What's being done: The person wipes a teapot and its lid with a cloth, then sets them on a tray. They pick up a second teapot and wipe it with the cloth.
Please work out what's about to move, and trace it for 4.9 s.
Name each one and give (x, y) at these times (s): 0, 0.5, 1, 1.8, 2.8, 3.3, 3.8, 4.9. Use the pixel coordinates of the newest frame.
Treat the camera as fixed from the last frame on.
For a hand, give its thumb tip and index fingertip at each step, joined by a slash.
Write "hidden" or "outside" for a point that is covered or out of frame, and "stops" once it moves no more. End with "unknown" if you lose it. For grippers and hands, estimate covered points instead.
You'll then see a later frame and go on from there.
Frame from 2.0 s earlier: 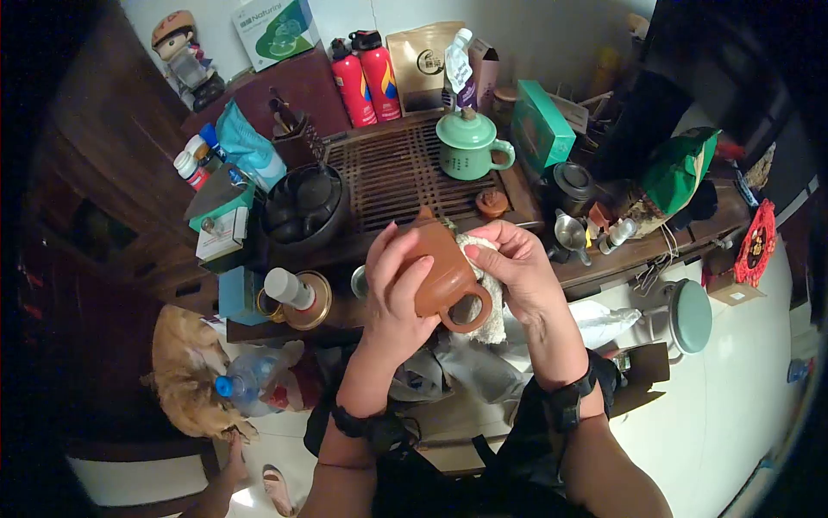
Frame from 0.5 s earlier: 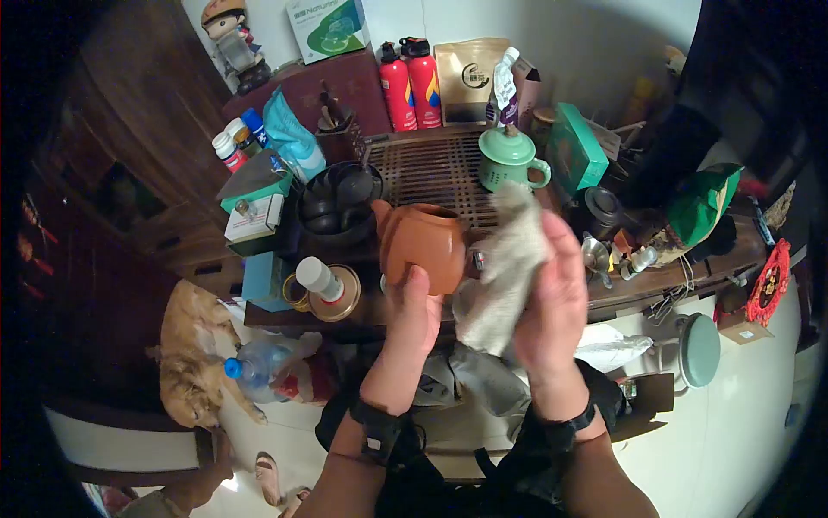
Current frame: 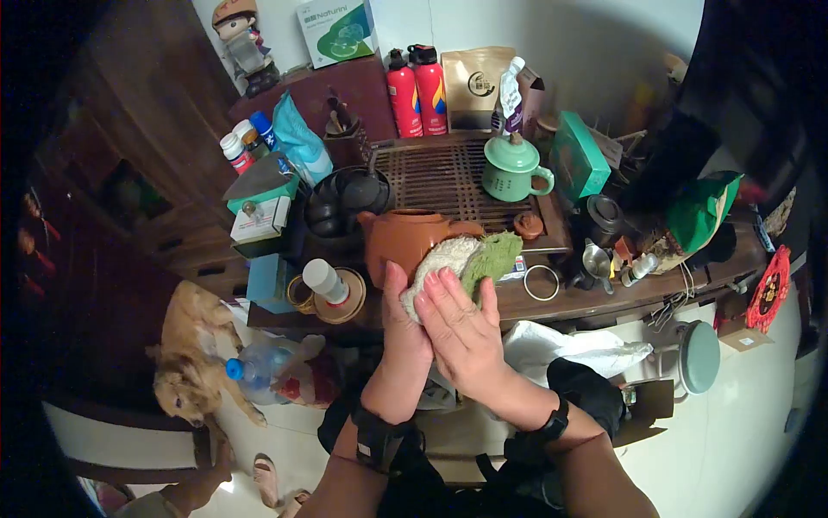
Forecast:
orange clay teapot: (409, 246) (423, 260) (445, 265) (449, 282) (437, 267) (467, 298) (443, 261) (464, 260)
green and white cloth: (463, 263) (488, 254) (486, 288) (515, 239) (488, 284) (496, 294) (476, 284) (486, 322)
left hand: (388, 263)/(436, 238) (443, 290)/(406, 243) (418, 301)/(419, 220) (487, 312)/(435, 235) (403, 300)/(430, 228) (479, 328)/(451, 247) (439, 271)/(421, 243) (470, 312)/(401, 226)
right hand: (435, 330)/(424, 294) (453, 319)/(471, 254) (497, 303)/(496, 238) (475, 318)/(474, 259) (495, 294)/(489, 258) (503, 284)/(483, 257) (479, 287)/(483, 241) (518, 258)/(510, 237)

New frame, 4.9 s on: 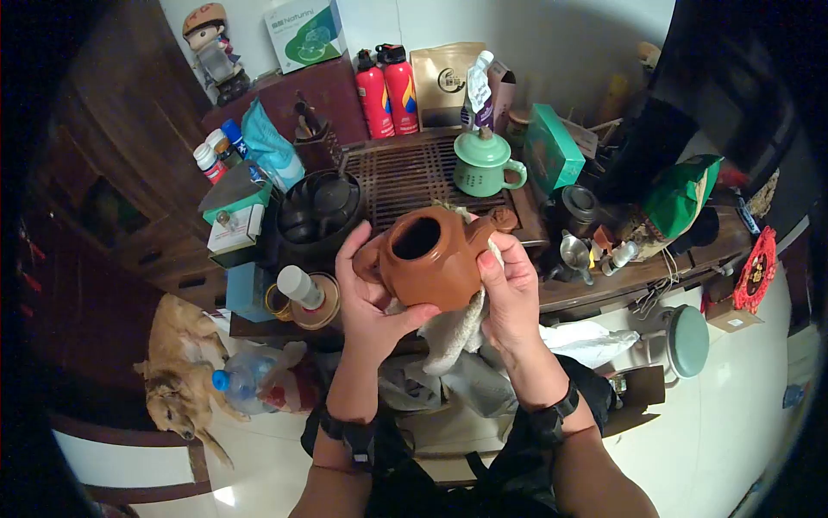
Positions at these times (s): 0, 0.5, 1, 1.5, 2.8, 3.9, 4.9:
orange clay teapot: (431, 259) (435, 251) (424, 249) (436, 254) (449, 252) (445, 244) (472, 253)
green and white cloth: (458, 321) (472, 311) (485, 285) (474, 248) (473, 270) (477, 264) (513, 257)
left hand: (439, 311)/(366, 228) (450, 293)/(386, 264) (428, 287)/(384, 277) (451, 289)/(398, 270) (432, 282)/(416, 270) (412, 274)/(427, 275) (477, 312)/(462, 302)
right hand: (487, 254)/(479, 233) (476, 261)/(477, 235) (489, 260)/(490, 243) (476, 267)/(488, 239) (485, 257)/(486, 242) (490, 251)/(492, 242) (518, 228)/(517, 226)

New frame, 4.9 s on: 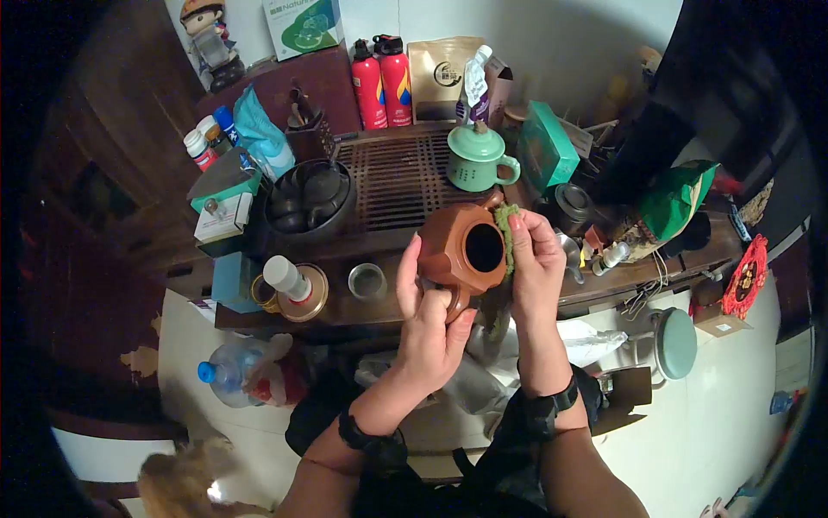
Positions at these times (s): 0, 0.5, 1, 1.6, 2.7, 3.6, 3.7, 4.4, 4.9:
orange clay teapot: (464, 247) (427, 232) (397, 222) (417, 220) (456, 267) (447, 289) (450, 298) (433, 282) (446, 297)
green and white cloth: (506, 253) (442, 265) (462, 285) (460, 257) (509, 253) (502, 278) (503, 279) (499, 277) (493, 278)
left hand: (468, 308)/(453, 297) (391, 273)/(405, 249) (336, 260)/(373, 235) (368, 267)/(406, 248) (400, 259)/(417, 256) (454, 344)/(420, 237) (455, 353)/(431, 239) (440, 314)/(403, 237) (461, 341)/(432, 257)
right hand: (512, 223)/(510, 221) (439, 279)/(442, 273) (502, 237)/(493, 226) (463, 295)/(472, 232) (500, 219)/(487, 207) (492, 243)/(468, 232) (495, 240)/(469, 230) (482, 258)/(485, 226) (503, 238)/(489, 228)

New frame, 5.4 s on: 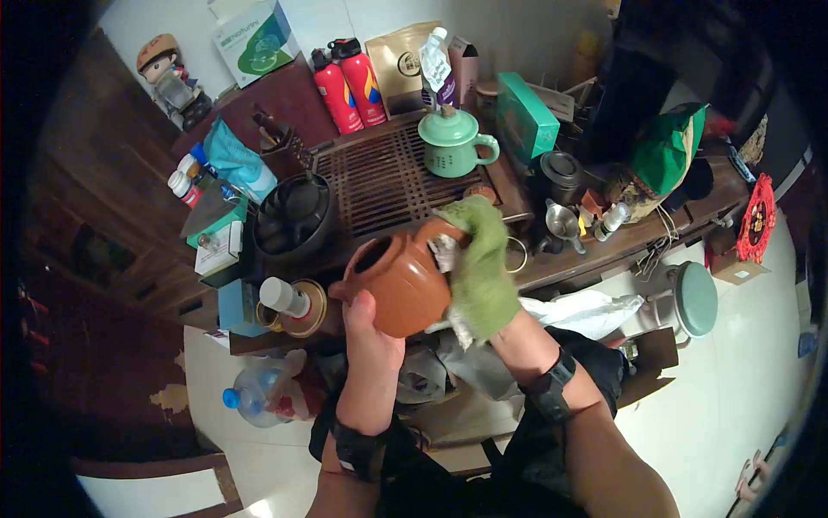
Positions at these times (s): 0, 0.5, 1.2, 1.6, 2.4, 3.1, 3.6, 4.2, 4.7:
orange clay teapot: (399, 282) (389, 284) (391, 263) (388, 263) (431, 306) (427, 276) (406, 229) (421, 193) (430, 194)
green and white cloth: (476, 269) (468, 287) (453, 290) (462, 285) (472, 268) (491, 283) (502, 290) (510, 284) (506, 283)
left hand: (357, 289)/(373, 248) (343, 313)/(367, 245) (385, 283)/(374, 236) (419, 304)/(354, 228) (437, 354)/(396, 253) (441, 309)/(392, 240) (425, 257)/(377, 200) (430, 217)/(401, 167) (433, 177)/(434, 142)
right hand: (450, 241)/(450, 214) (440, 258)/(430, 227) (419, 287)/(420, 238) (417, 262)/(415, 213) (428, 279)/(405, 261) (459, 256)/(444, 257) (484, 262)/(469, 277) stops

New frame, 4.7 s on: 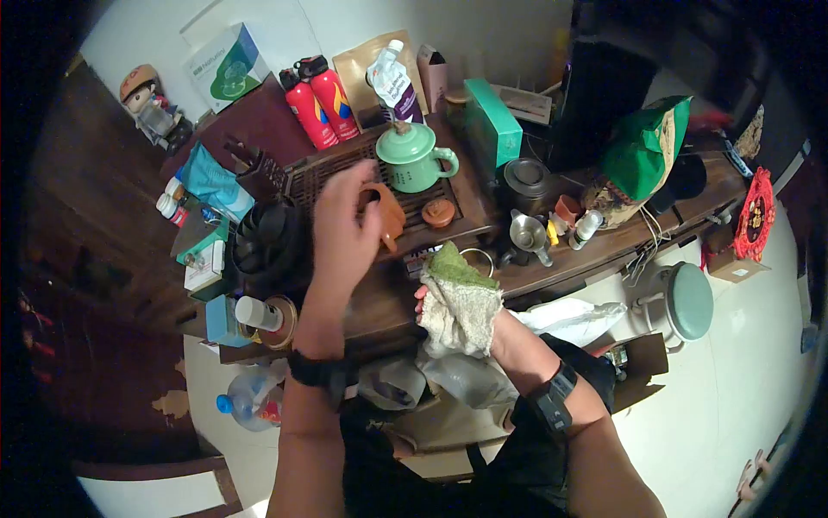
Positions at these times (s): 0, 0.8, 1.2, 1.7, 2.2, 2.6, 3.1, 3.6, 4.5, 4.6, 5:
orange clay teapot: (386, 215) (386, 215) (386, 215) (386, 215) (372, 212) (369, 208) (365, 198) stops
orange clay teapot lid: (439, 212) (375, 177) (369, 194) (369, 199) (367, 199) (364, 195) (361, 184) stops
green and white cloth: (458, 300) (452, 303) (446, 303) (448, 302) (446, 301) (444, 303) (434, 306) (402, 307) (419, 301) stops
dark clay teapot: (272, 225) (272, 225) (272, 225) (272, 225) (272, 225) (272, 225) (272, 225) (272, 225) (272, 223) (266, 221) (243, 202)
left hand: (372, 202)/(369, 168) (364, 174)/(363, 163) (354, 192)/(355, 181) (353, 205)/(352, 182) (398, 241)/(339, 191) (392, 234)/(335, 194) (385, 225)/(326, 191) (286, 281)/(290, 268) (262, 242)/(254, 249) (254, 237)/(248, 245) (222, 235)/(220, 236)
right hand: (439, 277)/(425, 291) (434, 281)/(418, 293) (429, 283)/(412, 297) (430, 282)/(413, 298) (428, 277)/(413, 292) (429, 281)/(413, 287) (432, 255)/(399, 283) (379, 306)/(373, 293) (397, 303)/(389, 277) stops

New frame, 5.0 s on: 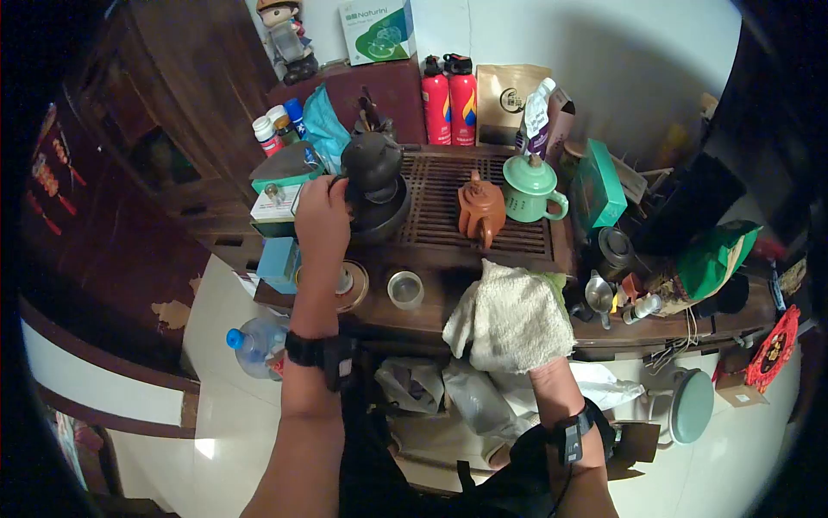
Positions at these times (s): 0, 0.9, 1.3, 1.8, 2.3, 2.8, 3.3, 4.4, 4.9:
green and white cloth: (510, 317) (551, 312) (533, 308) (522, 307) (547, 311) (538, 309) (544, 308) (540, 318) (544, 326)
dark clay teapot: (371, 161) (509, 303) (498, 340) (494, 347) (502, 302) (482, 306) (491, 314) (480, 308) (482, 327)
left hand: (342, 182)/(335, 182) (473, 306)/(470, 308) (461, 299)/(463, 316) (464, 311)/(463, 318) (463, 310)/(458, 311) (437, 295)/(442, 298) (456, 310)/(458, 309) (428, 298)/(434, 306) (431, 300)/(439, 310)
right hand: (494, 314)/(492, 285) (568, 278)/(535, 264) (536, 294)/(512, 278) (521, 294)/(501, 279) (546, 283)/(535, 263) (536, 320)/(523, 306) (546, 307)/(543, 286) (544, 291)/(542, 273) (528, 318)/(530, 285)

